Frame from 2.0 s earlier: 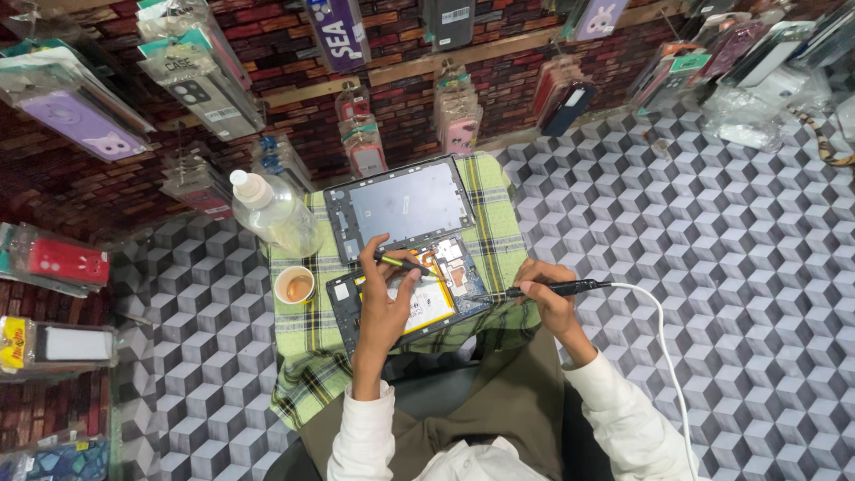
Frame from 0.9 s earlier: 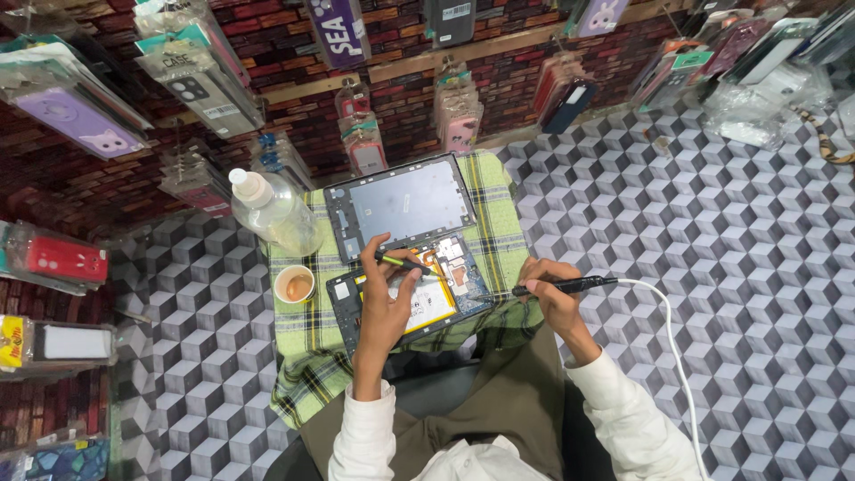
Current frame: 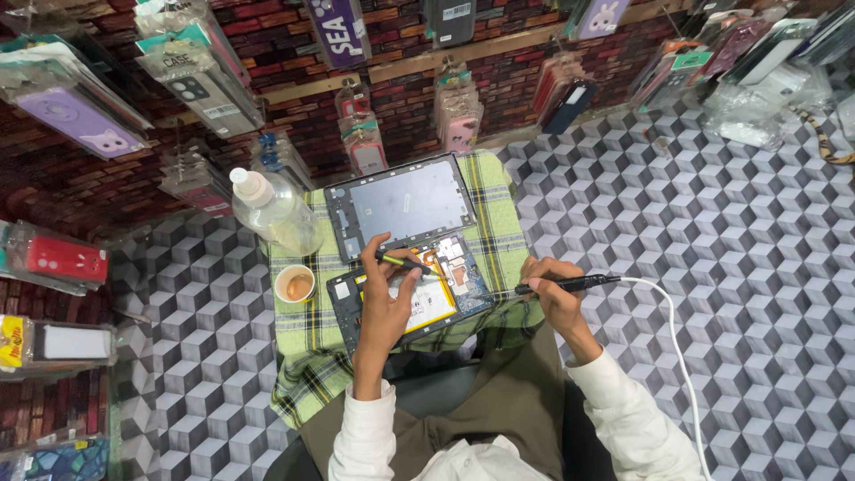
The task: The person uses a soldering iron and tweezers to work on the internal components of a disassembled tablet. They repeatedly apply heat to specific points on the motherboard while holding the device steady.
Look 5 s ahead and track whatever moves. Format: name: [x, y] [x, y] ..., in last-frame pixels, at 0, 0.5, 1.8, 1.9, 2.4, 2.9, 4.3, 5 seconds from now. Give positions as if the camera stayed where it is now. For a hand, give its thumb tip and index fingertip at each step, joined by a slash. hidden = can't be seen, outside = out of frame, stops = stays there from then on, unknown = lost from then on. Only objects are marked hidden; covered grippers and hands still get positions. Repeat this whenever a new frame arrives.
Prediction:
black soldering iron with white cord: [560, 285] [560, 285] [588, 271] [586, 270] [567, 294] [559, 302] [549, 306] [550, 306]
right hand: [538, 284]/[532, 289] [538, 285]/[532, 290] [551, 278]/[550, 270] [550, 270]/[551, 273] [526, 288]/[537, 293] [521, 292]/[532, 298] [512, 295]/[521, 298] [512, 293]/[521, 297]

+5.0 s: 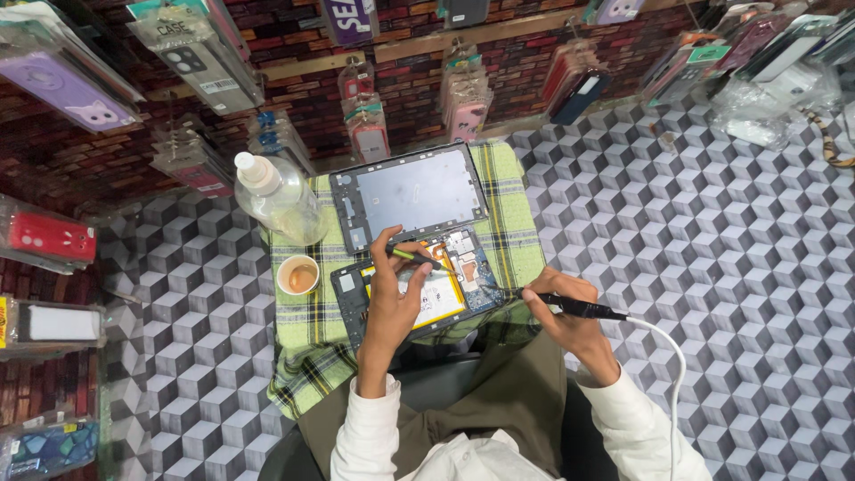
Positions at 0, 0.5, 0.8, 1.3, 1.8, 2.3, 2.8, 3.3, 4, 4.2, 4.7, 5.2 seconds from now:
black soldering iron with white cord: [564, 305] [565, 303] [566, 303] [567, 301] [566, 301] [564, 300] [588, 281] [580, 274] stops
right hand: [525, 290]/[534, 295] [527, 290]/[536, 294] [526, 290]/[534, 294] [526, 290]/[534, 294] [525, 290]/[534, 292] [524, 290]/[533, 292] [551, 272]/[556, 279] [546, 269]/[549, 276] stops

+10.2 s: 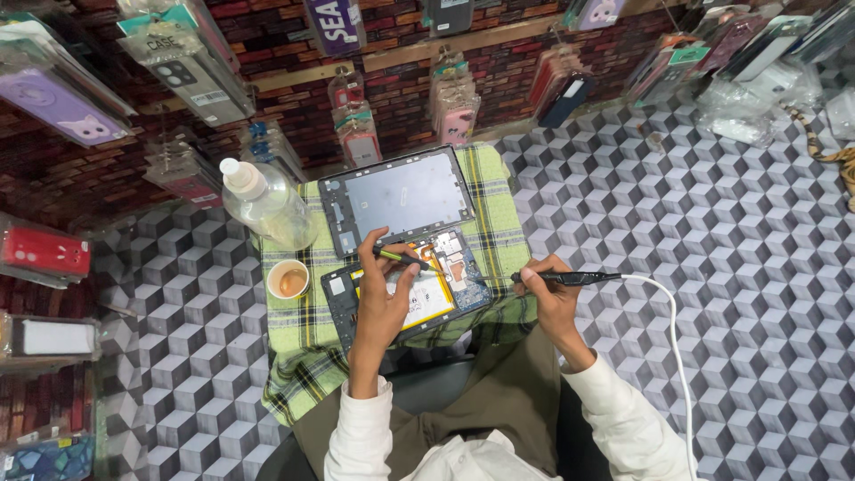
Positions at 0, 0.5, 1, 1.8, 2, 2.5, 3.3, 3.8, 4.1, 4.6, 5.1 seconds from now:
black soldering iron with white cord: [558, 278] [558, 277] [560, 277] [557, 280] [557, 280] [557, 279] [559, 280] [583, 281] [575, 286] [585, 294] [584, 294]
right hand: [526, 271]/[532, 280] [526, 271]/[530, 278] [527, 271]/[531, 278] [524, 274]/[529, 281] [525, 274]/[529, 282] [524, 274]/[529, 283] [526, 275]/[532, 283] [549, 276]/[551, 281] [541, 280]/[544, 287] [545, 286]/[551, 296] [545, 285]/[551, 294]

